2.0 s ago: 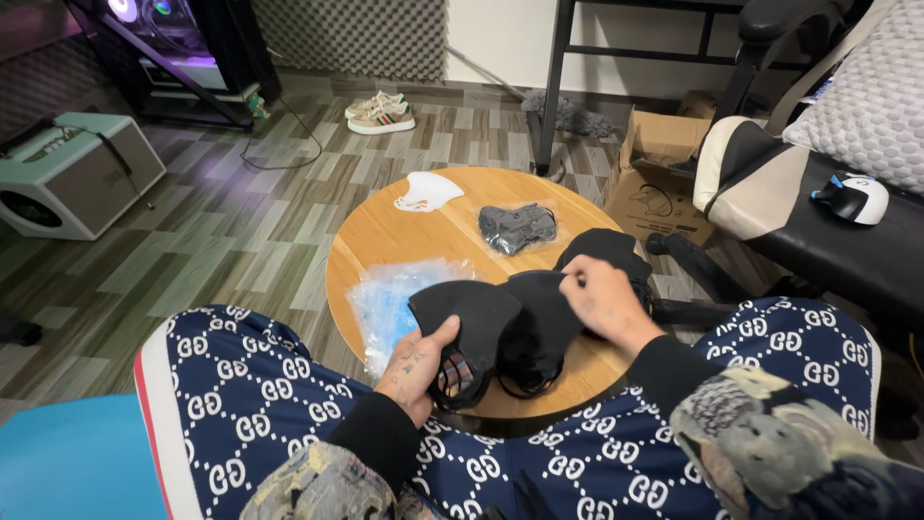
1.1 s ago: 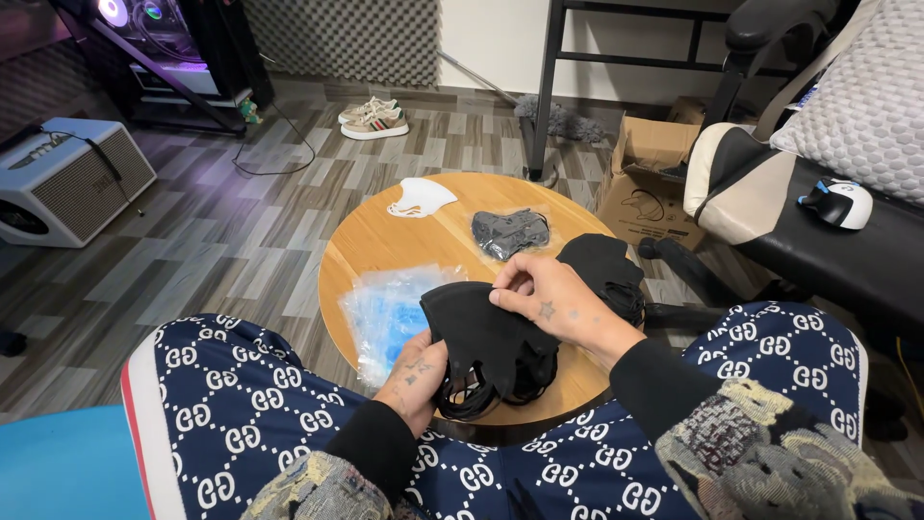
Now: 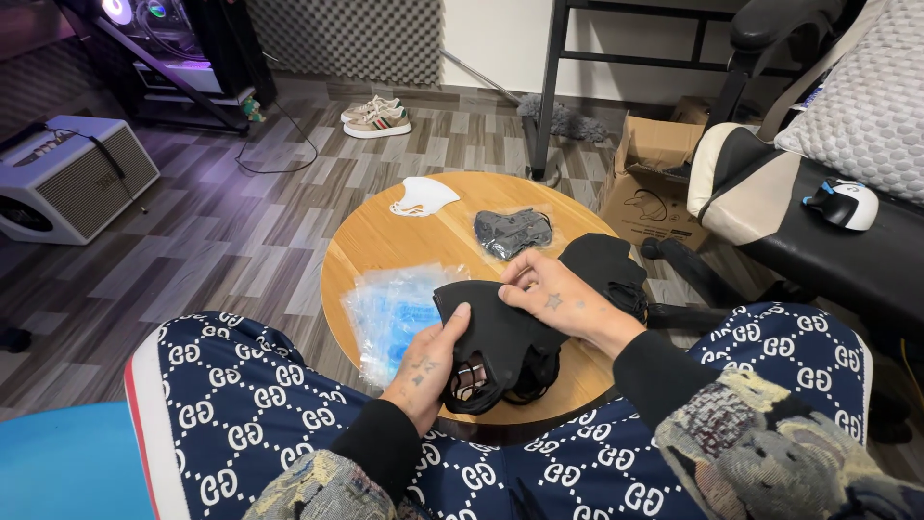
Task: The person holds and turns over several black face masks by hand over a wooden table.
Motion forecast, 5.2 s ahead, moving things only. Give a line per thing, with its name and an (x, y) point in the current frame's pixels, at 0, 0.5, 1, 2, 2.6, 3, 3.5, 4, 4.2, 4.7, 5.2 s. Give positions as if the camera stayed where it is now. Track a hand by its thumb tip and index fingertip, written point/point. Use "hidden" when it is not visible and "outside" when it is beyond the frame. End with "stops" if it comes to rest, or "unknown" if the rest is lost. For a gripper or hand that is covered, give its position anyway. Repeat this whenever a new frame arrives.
stack of black face masks: (488, 335) (486, 330) (484, 333) (456, 333) (457, 334) (458, 336) (455, 330) (468, 339) (479, 335) (485, 335) (491, 334)
black face mask: hidden hidden hidden (517, 308) (517, 308) (517, 308) (545, 301) (491, 325) (493, 324) (492, 326) hidden
left hand: (465, 300)/(497, 326) (424, 270)/(450, 267) (429, 282)/(453, 277) (453, 321)/(448, 338) (449, 323)/(450, 333) (451, 324)/(451, 334) (445, 320)/(431, 332) (477, 309)/(480, 326) (486, 327)/(488, 338) (496, 328)/(498, 343) (486, 301)/(502, 337)
right hand: (500, 289)/(503, 283) (501, 281)/(500, 309) (498, 291)/(485, 316) (533, 317)/(533, 294) (534, 334)/(529, 288) (534, 331)/(535, 289) (565, 276)/(562, 279) (511, 295)/(500, 298) (504, 299)/(507, 287) stops

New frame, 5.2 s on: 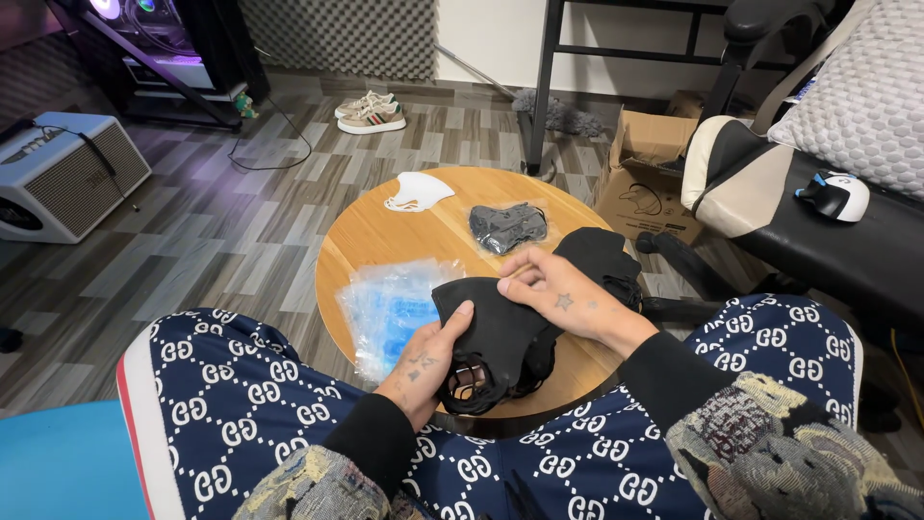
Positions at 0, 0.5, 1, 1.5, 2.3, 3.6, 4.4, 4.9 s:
stack of black face masks: (488, 329) (489, 318) (484, 323) (504, 322) (521, 315) (518, 312) (521, 311) (534, 244)
clear plastic bag: hidden hidden hidden hidden (411, 316) (411, 314) (418, 306) (462, 291)
left hand: (482, 297)/(499, 333) (429, 270)/(446, 261) (431, 268)/(457, 264) (487, 299)/(478, 292) (403, 331)/(369, 324) (376, 308)/(370, 311) (420, 302)/(404, 289) (454, 280)/(444, 277)
right hand: (501, 289)/(501, 276) (512, 275)/(501, 302) (501, 283)/(488, 316) (507, 263)/(503, 269) (532, 303)/(532, 308) (540, 302)/(540, 311) (526, 301)/(524, 303) (528, 242)/(537, 237)

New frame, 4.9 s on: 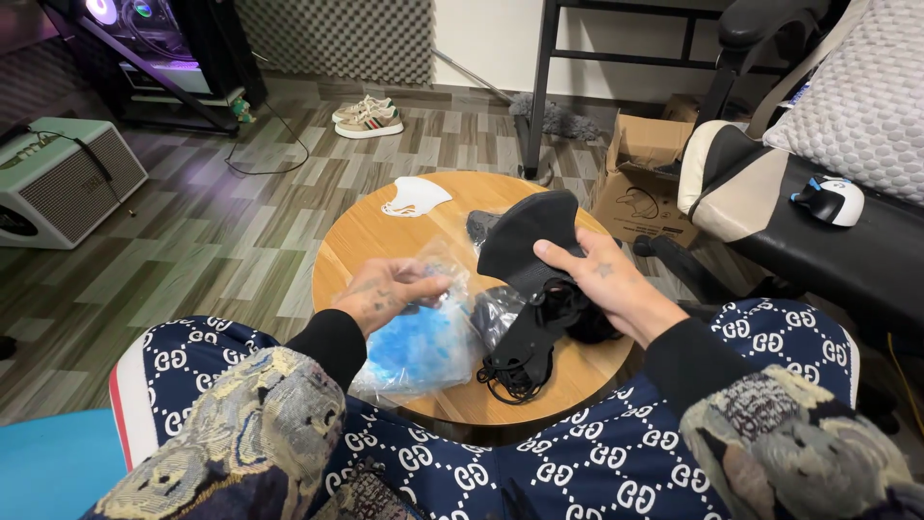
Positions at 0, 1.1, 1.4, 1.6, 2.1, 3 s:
stack of black face masks: (531, 248) (484, 331) (492, 320) (493, 318) (482, 314) (453, 253)
clear plastic bag: (459, 296) (465, 315) (467, 316) (466, 313) (487, 308) (458, 253)
left hand: (451, 285)/(441, 282) (504, 295)/(502, 275) (473, 233)/(451, 209) (467, 288)/(454, 289) (485, 291)/(472, 287) (431, 240)/(429, 250)
right hand: (525, 247)/(534, 242) (499, 311)/(503, 307) (492, 323)/(509, 331) (490, 326)/(508, 338) (483, 308)/(480, 314) (504, 318)/(485, 322)

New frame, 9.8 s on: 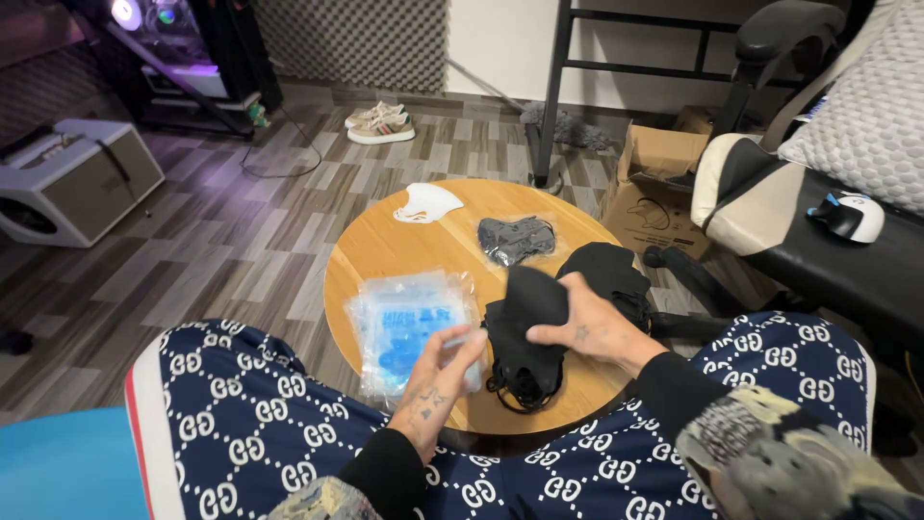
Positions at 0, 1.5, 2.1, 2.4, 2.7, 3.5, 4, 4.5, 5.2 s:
small stack of black face masks: (536, 306) (483, 357) (477, 352) (467, 344) (477, 355) (495, 347) (499, 344) (494, 353) (474, 355)
black face mask: hidden (526, 318) (534, 319) (574, 330) (495, 352) hidden hidden hidden hidden
left hand: (482, 330)/(472, 326) (466, 347)/(477, 344) (456, 339)/(469, 335) (450, 330)/(464, 338) (473, 338)/(486, 331) (459, 311)/(488, 322) (445, 305)/(461, 296) (484, 328)/(497, 340) (455, 344)/(473, 349)
right hand: (528, 335)/(554, 295) (539, 358)/(547, 316) (560, 306)/(560, 304) (593, 298)/(585, 310) (516, 323)/(515, 324) (513, 307)/(504, 324) (515, 307)/(518, 336) (503, 307)/(500, 328) (534, 347)/(537, 305)

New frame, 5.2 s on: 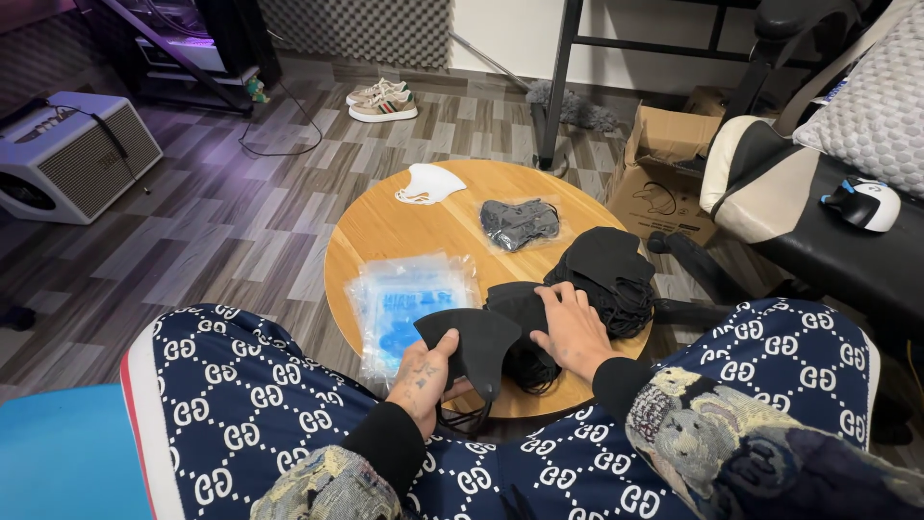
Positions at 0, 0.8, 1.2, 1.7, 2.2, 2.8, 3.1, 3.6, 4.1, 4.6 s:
small stack of black face masks: (474, 342) (473, 344) (470, 336) (474, 339) (490, 338) (492, 330) (490, 326) (491, 331) (488, 331) (464, 335)
black face mask: (517, 306) (528, 306) (556, 307) (490, 340) hidden hidden hidden hidden hidden hidden
left hand: (454, 330)/(472, 336) (454, 331)/(471, 333) (448, 322)/(467, 324) (473, 324)/(486, 321) (451, 302)/(490, 310) (449, 294)/(477, 294) (435, 292)/(456, 273) (437, 288)/(462, 275) (447, 288)/(482, 306) (450, 328)/(479, 341)
right hand: (534, 334)/(538, 291) (553, 297)/(552, 290) (583, 283)/(572, 283) (502, 309)/(503, 308) (500, 301)/(506, 299) (508, 286)/(505, 309) (507, 287)/(504, 310) (505, 298)/(505, 314) (506, 296)/(502, 314) (539, 309)/(537, 304)

